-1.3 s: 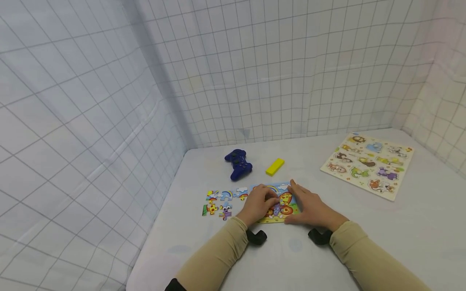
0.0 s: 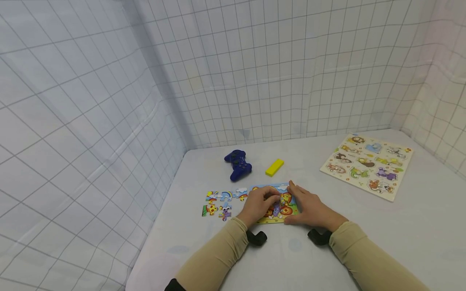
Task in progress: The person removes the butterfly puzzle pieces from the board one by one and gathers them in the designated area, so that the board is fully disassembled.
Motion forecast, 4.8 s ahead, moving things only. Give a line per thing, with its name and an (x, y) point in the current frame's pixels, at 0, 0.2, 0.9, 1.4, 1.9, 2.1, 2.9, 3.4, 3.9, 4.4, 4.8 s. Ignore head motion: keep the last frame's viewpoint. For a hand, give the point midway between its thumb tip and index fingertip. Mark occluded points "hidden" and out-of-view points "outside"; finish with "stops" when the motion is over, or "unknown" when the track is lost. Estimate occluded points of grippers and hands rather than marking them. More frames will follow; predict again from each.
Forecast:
yellow wing puzzle piece: (286, 199) (286, 199) (259, 198) (242, 207) (244, 206) (243, 206) (244, 206) (244, 206) hidden hidden hidden
left hand: (273, 196) (273, 196) (244, 195) (229, 204) (231, 204) (231, 205) (231, 206) (239, 205) (253, 215) stops

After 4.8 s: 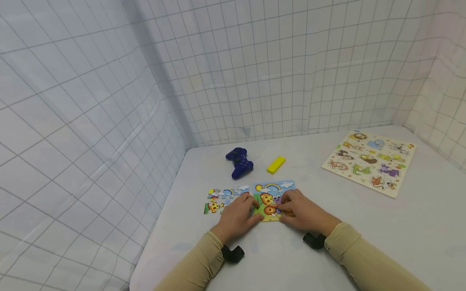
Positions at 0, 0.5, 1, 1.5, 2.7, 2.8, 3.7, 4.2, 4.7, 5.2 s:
green corner puzzle piece with orange wing: (266, 213) (266, 213) (266, 212) (265, 212) (208, 230) (208, 230) (210, 225) (211, 229) stops
left hand: (253, 212) (254, 211) (254, 211) (254, 208) (202, 223) (202, 223) (200, 218) (202, 223) (201, 217) (259, 208)

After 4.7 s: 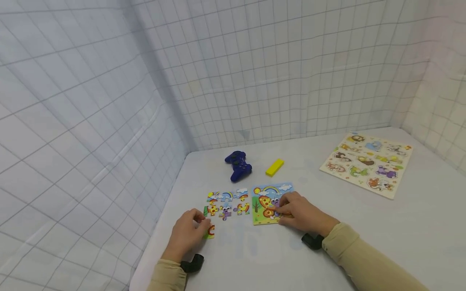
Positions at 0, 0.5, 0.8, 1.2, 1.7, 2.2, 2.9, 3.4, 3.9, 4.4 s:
purple butterfly body puzzle piece: (275, 216) (275, 216) (275, 216) (277, 215) (278, 214) (278, 214) (278, 214) (276, 214) (268, 212) (222, 223)
left hand: (200, 219) (257, 210) (264, 210) (269, 214) (269, 216) (265, 213) (266, 213) (267, 211) (263, 209) (211, 218)
right hand: (269, 217) (270, 218) (269, 206) (276, 202) (275, 214) (275, 215) (275, 216) (273, 213) stops

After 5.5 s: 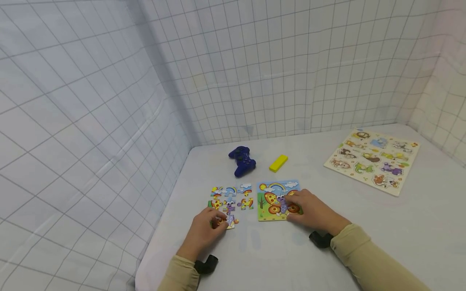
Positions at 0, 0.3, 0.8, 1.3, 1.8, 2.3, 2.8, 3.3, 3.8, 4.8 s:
left hand: (219, 222) (220, 222) (222, 223) (222, 223) (224, 223) (225, 224) (242, 211) (282, 204) stops
right hand: (277, 208) (277, 209) (277, 208) (277, 208) (277, 208) (277, 208) (276, 209) (279, 200) (290, 190) (289, 192)

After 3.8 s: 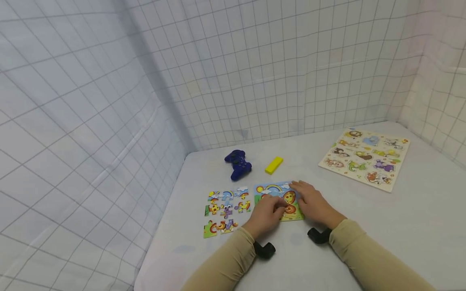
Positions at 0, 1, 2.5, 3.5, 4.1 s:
corner puzzle piece with round orange wing: (291, 212) (291, 211) (295, 225) (294, 216) (283, 210)
left hand: (278, 207) (278, 206) (282, 208) (285, 219) (284, 206)

